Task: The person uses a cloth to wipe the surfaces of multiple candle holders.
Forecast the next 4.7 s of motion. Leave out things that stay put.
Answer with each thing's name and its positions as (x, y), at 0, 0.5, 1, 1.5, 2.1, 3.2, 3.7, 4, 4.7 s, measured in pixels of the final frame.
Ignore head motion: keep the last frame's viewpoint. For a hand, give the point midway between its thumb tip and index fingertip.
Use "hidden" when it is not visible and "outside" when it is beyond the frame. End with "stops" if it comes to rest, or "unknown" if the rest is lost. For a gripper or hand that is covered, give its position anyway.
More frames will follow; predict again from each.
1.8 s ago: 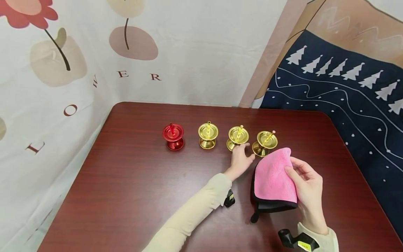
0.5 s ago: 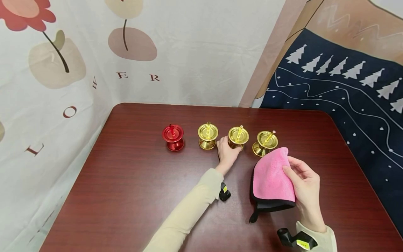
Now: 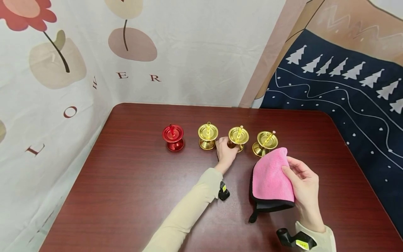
pink cloth with black trim: (272, 180) (271, 179) (270, 179) (268, 177) (259, 166) (246, 162) (242, 164) (242, 164) (253, 151)
gold candle holder: (237, 139) (237, 140) (238, 141) (237, 143) (236, 145) (230, 150) stops
left hand: (231, 144) (231, 145) (231, 146) (230, 148) (227, 152) (222, 156) (224, 157) (224, 158) (221, 156)
right hand: (277, 163) (277, 162) (276, 161) (273, 160) (267, 152) (245, 152) (244, 150) (247, 148) (262, 143)

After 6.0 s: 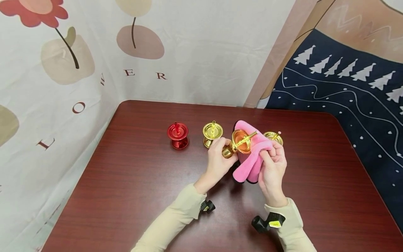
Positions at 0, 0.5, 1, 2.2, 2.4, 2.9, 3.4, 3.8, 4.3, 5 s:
pink cloth with black trim: (252, 153) (249, 152) (259, 156) (251, 155) (256, 152) (252, 155) (252, 155) (248, 158) (253, 152) (247, 138)
gold candle holder: (237, 145) (235, 142) (231, 141) (229, 142) (231, 143) (230, 142) (231, 142) (233, 141) (231, 144) (239, 158)
left hand: (229, 151) (228, 146) (223, 146) (222, 149) (223, 149) (222, 148) (222, 147) (222, 145) (223, 150) (229, 164)
right hand: (259, 144) (243, 149) (258, 144) (247, 147) (251, 143) (247, 149) (247, 149) (242, 148) (249, 147) (253, 143)

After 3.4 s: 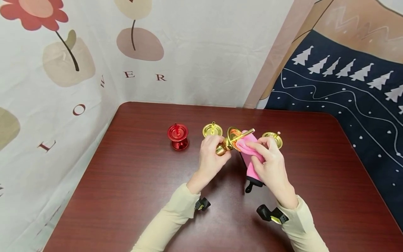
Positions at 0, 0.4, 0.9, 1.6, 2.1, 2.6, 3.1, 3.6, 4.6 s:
pink cloth with black trim: (251, 155) (247, 158) (252, 152) (246, 138) (243, 139) (245, 137) (254, 152) (252, 161) (243, 163)
gold candle holder: (230, 142) (232, 141) (230, 144) (238, 158) (240, 161) (240, 157) (235, 147) (230, 141) (238, 138)
left hand: (222, 147) (221, 146) (222, 150) (228, 164) (232, 167) (230, 164) (226, 153) (222, 148) (229, 150)
right hand: (246, 149) (241, 148) (248, 147) (252, 143) (249, 144) (247, 140) (250, 142) (249, 148) (248, 146)

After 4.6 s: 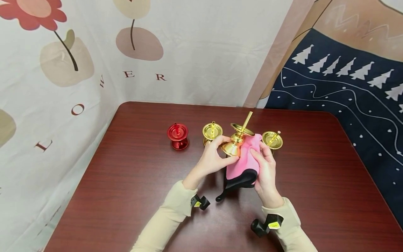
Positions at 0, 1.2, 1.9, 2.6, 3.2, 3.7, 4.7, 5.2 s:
gold candle holder: (238, 138) (239, 133) (244, 133) (242, 132) (245, 133) (240, 133) (243, 133) (239, 133)
left hand: (229, 150) (227, 144) (229, 144) (225, 140) (226, 144) stops
right hand: (248, 145) (246, 148) (246, 146) (241, 148) (239, 147) (239, 152) (243, 149) (248, 151)

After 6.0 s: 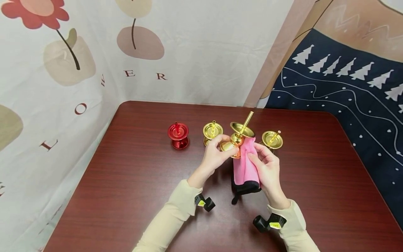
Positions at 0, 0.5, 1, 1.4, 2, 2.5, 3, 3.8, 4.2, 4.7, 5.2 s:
pink cloth with black trim: (246, 166) (249, 171) (254, 175) (255, 176) (255, 175) (254, 175) (254, 175) (253, 172) (252, 169) stops
left hand: (230, 145) (233, 144) (236, 140) (240, 140) (237, 139) (236, 140) (233, 141) (205, 141) (205, 138) (207, 139) (206, 142)
right hand: (244, 150) (248, 156) (256, 159) (258, 160) (257, 160) (257, 160) (257, 160) (255, 157) (254, 154) stops

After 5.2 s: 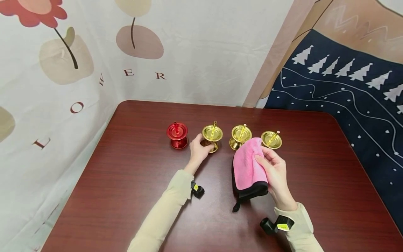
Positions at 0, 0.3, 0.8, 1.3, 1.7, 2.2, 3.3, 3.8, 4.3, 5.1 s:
pink cloth with black trim: (249, 168) (247, 166) (243, 161) (241, 157) (241, 151) (239, 155) (244, 155) (243, 154) (249, 153) (245, 155)
gold candle holder: (212, 138) (214, 140) (219, 144) (223, 147) (223, 144) (227, 145) (230, 146) (228, 145) (228, 145) (221, 139)
left hand: (205, 142) (208, 145) (211, 151) (214, 151) (214, 149) (219, 150) (221, 151) (218, 148) (217, 148) (212, 143)
right hand: (251, 152) (249, 151) (248, 145) (245, 142) (239, 144) (239, 145) (245, 144) (239, 149) (251, 145) (246, 145)

